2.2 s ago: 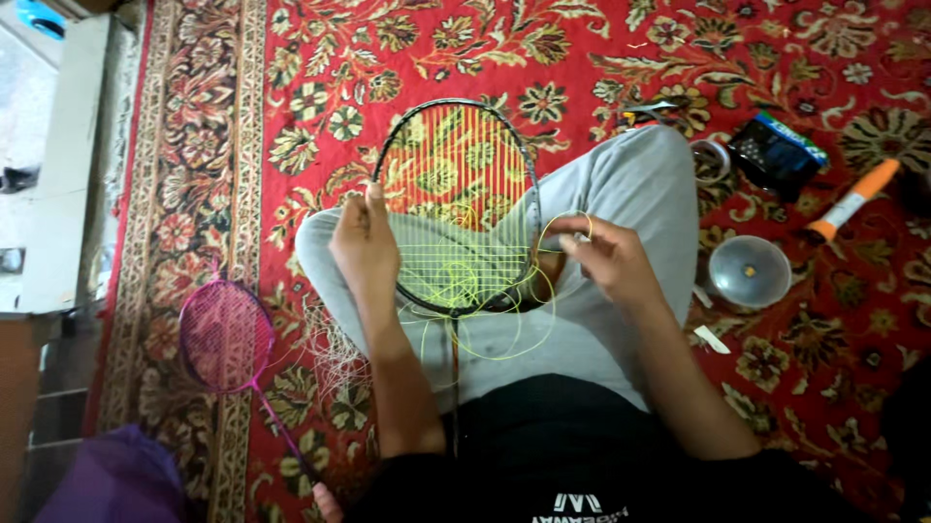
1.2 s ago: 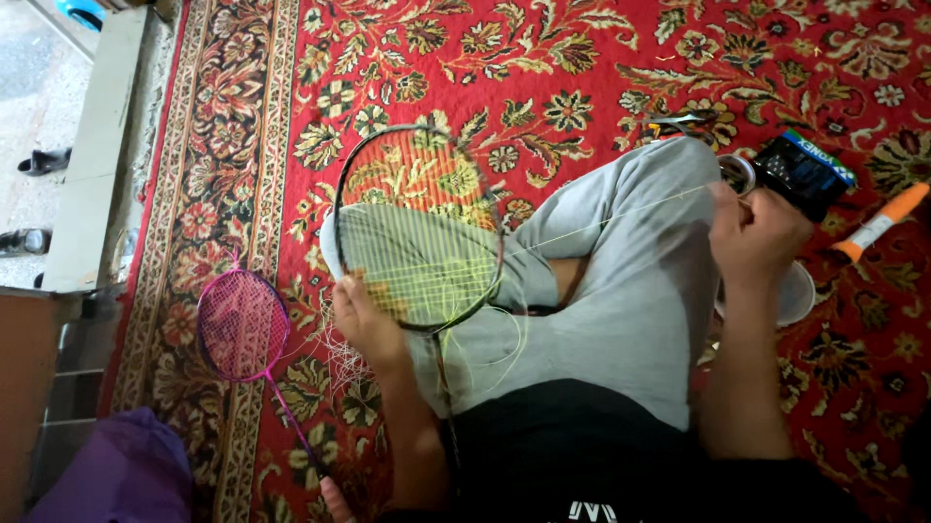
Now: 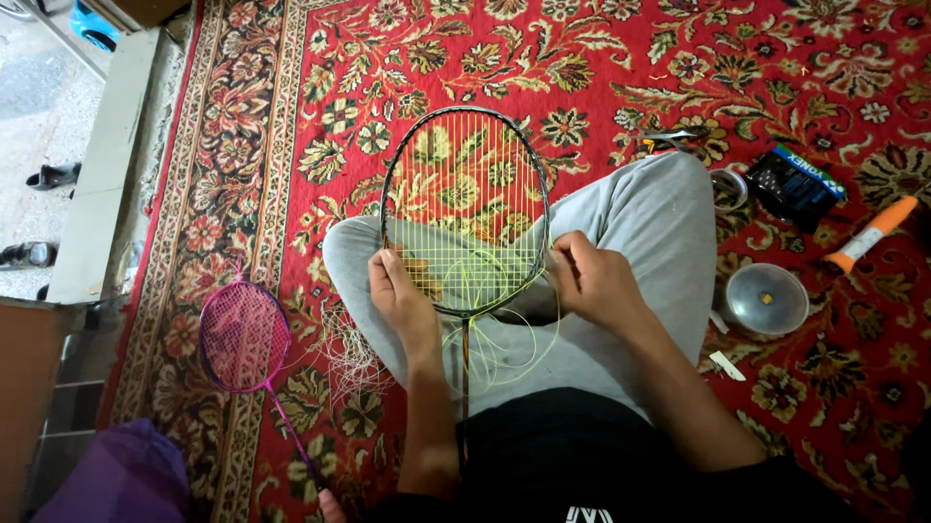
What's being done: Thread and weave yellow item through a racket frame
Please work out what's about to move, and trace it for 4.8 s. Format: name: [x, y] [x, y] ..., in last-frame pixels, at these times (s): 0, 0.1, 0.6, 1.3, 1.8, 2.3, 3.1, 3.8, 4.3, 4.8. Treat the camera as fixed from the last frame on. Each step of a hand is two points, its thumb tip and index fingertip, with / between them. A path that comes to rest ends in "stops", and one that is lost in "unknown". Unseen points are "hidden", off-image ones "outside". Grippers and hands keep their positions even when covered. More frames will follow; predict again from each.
black badminton racket: [465, 222] [462, 222] [458, 223] [415, 228] [459, 223] [398, 230] [448, 224] [407, 229] [446, 221] [418, 225]
yellow racket string: [506, 302] [505, 302] [492, 306] [495, 282] [503, 297] [516, 266] [527, 271] [533, 272] [526, 275] [543, 287]
left hand: [384, 257]/[400, 257] [383, 260]/[403, 253] [379, 261]/[400, 261] [344, 271]/[359, 267] [375, 262]/[397, 258] [326, 279]/[346, 274] [369, 267]/[391, 257] [337, 278]/[352, 271] [371, 262]/[391, 256] [343, 270]/[364, 263]
right hand: [550, 257]/[554, 255] [565, 251]/[567, 247] [624, 214]/[646, 184] [644, 240]/[637, 239] [577, 260]/[567, 223] [676, 202]/[697, 243] [544, 273]/[545, 268] [669, 242]/[688, 186] [537, 271]/[531, 265] [618, 348]/[600, 356]

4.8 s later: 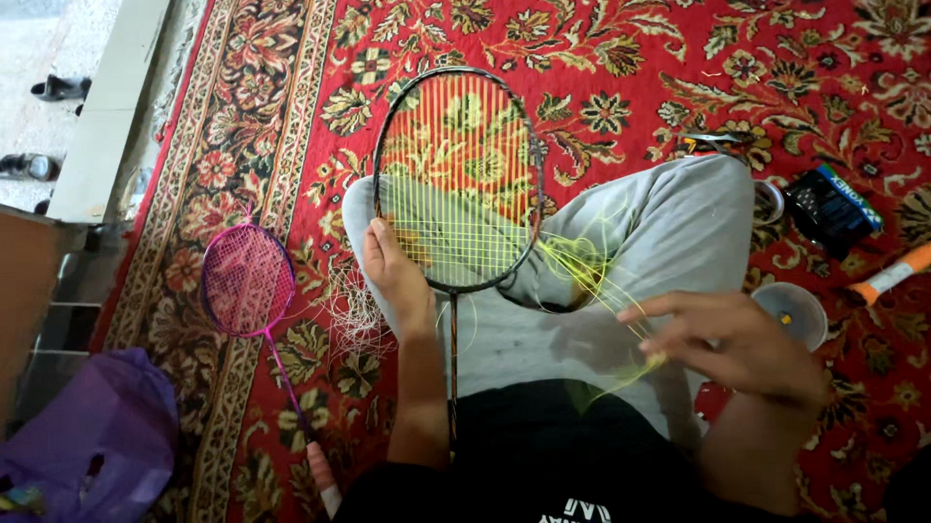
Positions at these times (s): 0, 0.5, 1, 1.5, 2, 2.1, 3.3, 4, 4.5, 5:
black badminton racket: [458, 190] [490, 192] [490, 195] [493, 196] [517, 203] [517, 204] [516, 216] stops
left hand: [376, 226]/[396, 222] [411, 224]/[433, 229] [404, 227]/[418, 225] [479, 233]/[458, 213] [565, 273]/[576, 244] [563, 269]/[578, 244] [557, 267]/[567, 259] [560, 273]/[564, 267] stops
right hand: [655, 347]/[637, 352] [634, 251]/[631, 242] [588, 261]/[591, 262] [591, 261]/[582, 254] [597, 253]/[592, 258] [588, 254]/[585, 256] [572, 264]/[578, 253] [580, 263]/[578, 260] [578, 261]/[576, 261] [596, 249]/[591, 258]

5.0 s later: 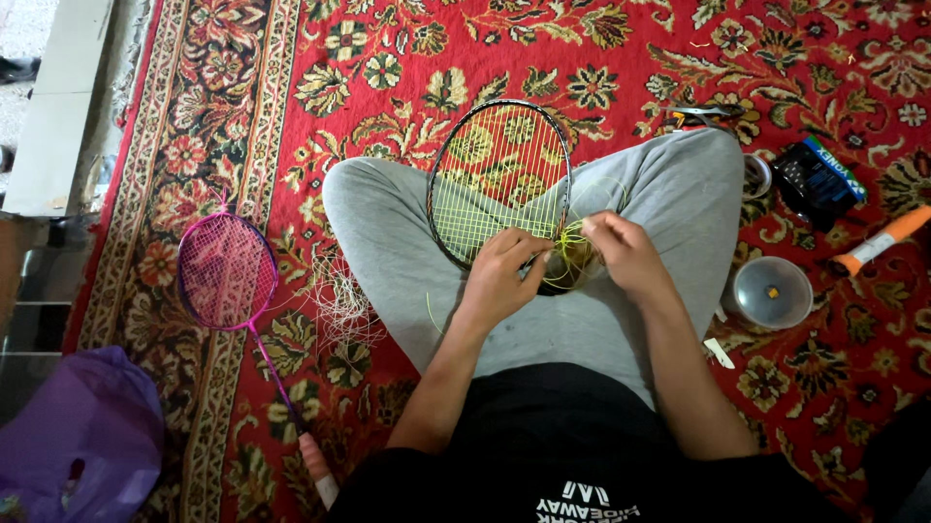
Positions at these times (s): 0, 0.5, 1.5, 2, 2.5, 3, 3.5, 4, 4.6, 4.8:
black badminton racket: [499, 198] [497, 198] [487, 189] [484, 191] [487, 193] [458, 191] [356, 152] [460, 134] [412, 177] [428, 175]
yellow racket string: [570, 247] [587, 233] [567, 234] [584, 230] [580, 235] [561, 233] [634, 224] [615, 208] [626, 225] [603, 226]
left hand: [548, 253]/[555, 247] [544, 254]/[552, 248] [529, 247]/[533, 233] [527, 252]/[539, 231] [535, 256]/[540, 267] [468, 278]/[436, 321] [382, 251]/[389, 256] [448, 253]/[456, 251] [419, 270]/[425, 269] [428, 270]/[432, 277]
right hand: [587, 226]/[581, 235] [691, 199]/[674, 204] [654, 216]/[677, 185] [746, 178]/[749, 171] [550, 246]/[561, 219] [567, 238]/[574, 233] [753, 176]/[753, 179] [591, 204]/[597, 164] [676, 183]/[689, 208] [681, 184]/[711, 187]

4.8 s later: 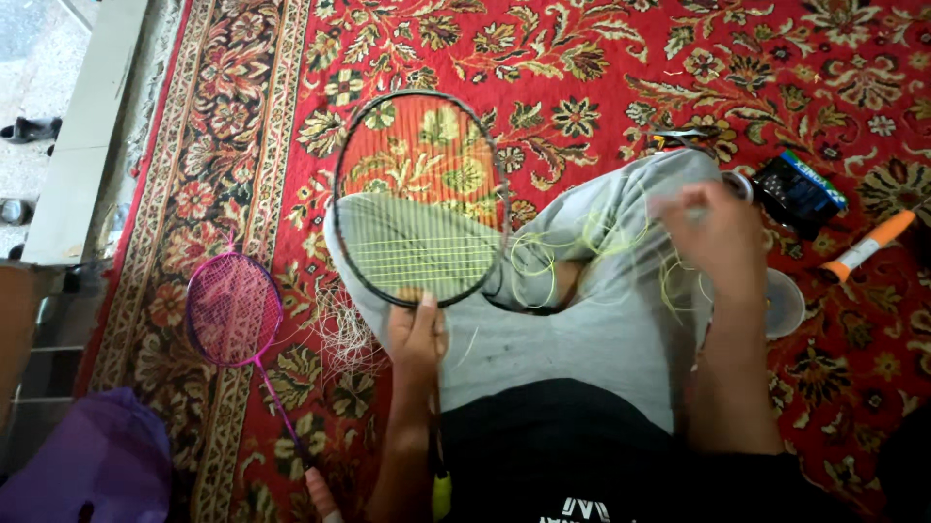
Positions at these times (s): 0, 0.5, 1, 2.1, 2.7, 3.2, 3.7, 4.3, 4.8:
black badminton racket: [420, 211] [496, 208] [503, 209] [493, 202] [507, 206] [459, 199] [498, 200] [433, 196] [489, 196]
yellow racket string: [589, 250] [603, 275] [610, 282] [598, 251] [586, 258] [587, 258] [578, 272] [560, 261] [565, 280]
left hand: [424, 300]/[428, 307] [480, 296]/[482, 301] [487, 297]/[492, 304] [478, 293]/[484, 302] [483, 298]/[487, 304] [459, 291]/[462, 303] [481, 293]/[487, 300] [439, 292]/[442, 307] [474, 294]/[480, 299]
right hand: [658, 207]/[687, 208] [588, 251]/[594, 259] [594, 258]/[594, 263] [593, 246]/[596, 235] [600, 258]/[643, 276] [668, 221]/[683, 171] [596, 251]/[605, 259] [690, 227]/[672, 177] [589, 246]/[589, 248]

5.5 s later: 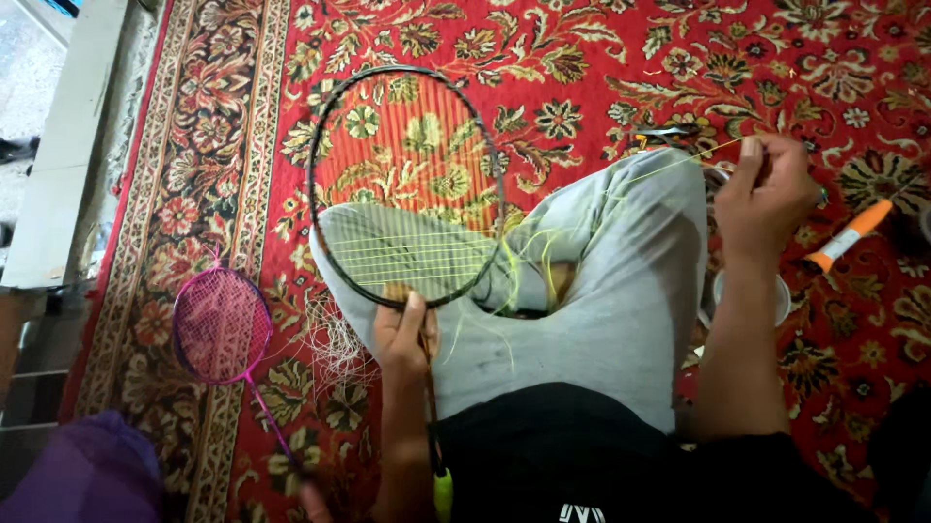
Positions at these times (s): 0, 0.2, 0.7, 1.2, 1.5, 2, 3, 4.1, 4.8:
black badminton racket: [407, 200] [417, 197] [448, 199] [462, 197] [464, 198] [436, 209] [453, 206] [462, 205] [442, 204]
yellow racket string: [545, 250] [536, 260] [557, 266] [565, 276] [562, 276] [551, 260] stops
left hand: [418, 294]/[421, 310] [423, 294]/[433, 298] [445, 299]/[451, 294] [454, 298]/[462, 303] [456, 298]/[464, 304] [434, 300]/[439, 299] [444, 301]/[450, 308] [455, 301]/[460, 305] [440, 298]/[446, 303]
right hand: [753, 139]/[756, 139] [655, 187]/[687, 138] [595, 220]/[590, 206] [569, 251]/[562, 246] [572, 236]/[567, 243] [671, 167]/[665, 167] [599, 243]/[617, 257] [581, 231]/[584, 234] [645, 204]/[655, 148]

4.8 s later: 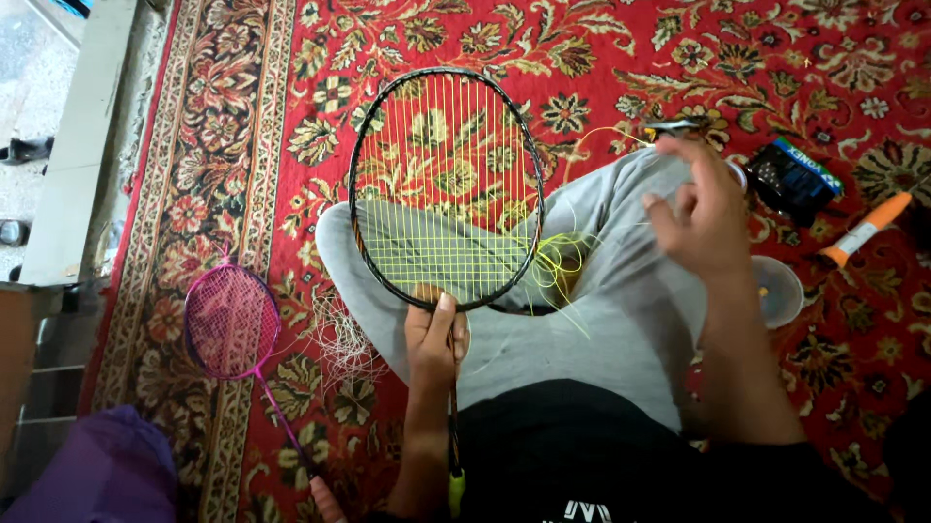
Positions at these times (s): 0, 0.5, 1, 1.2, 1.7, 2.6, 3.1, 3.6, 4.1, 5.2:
black badminton racket: [447, 202] [442, 200] [355, 211] [374, 210] [465, 200] [452, 198] [467, 199] [411, 203] [467, 199] [458, 201]
yellow racket string: [557, 259] [553, 262] [531, 240] [534, 253] [546, 257] [550, 246] [549, 246] [549, 244] [546, 239] [535, 237]
left hand: [445, 296]/[451, 301] [439, 295]/[441, 300] [382, 298]/[385, 314] [393, 296]/[402, 303] [460, 296]/[465, 298] [450, 293]/[454, 300] [462, 297]/[466, 303] [421, 297]/[425, 297] [461, 297]/[467, 304] [453, 294]/[457, 298]
right hand: [653, 198]/[662, 141] [568, 266]/[565, 279] [689, 246]/[687, 258] [664, 246]/[666, 221] [571, 244]/[579, 249] [600, 237]/[595, 219] [570, 239]/[573, 246] [713, 168]/[712, 197] [573, 246]/[566, 237] [587, 236]/[582, 214]

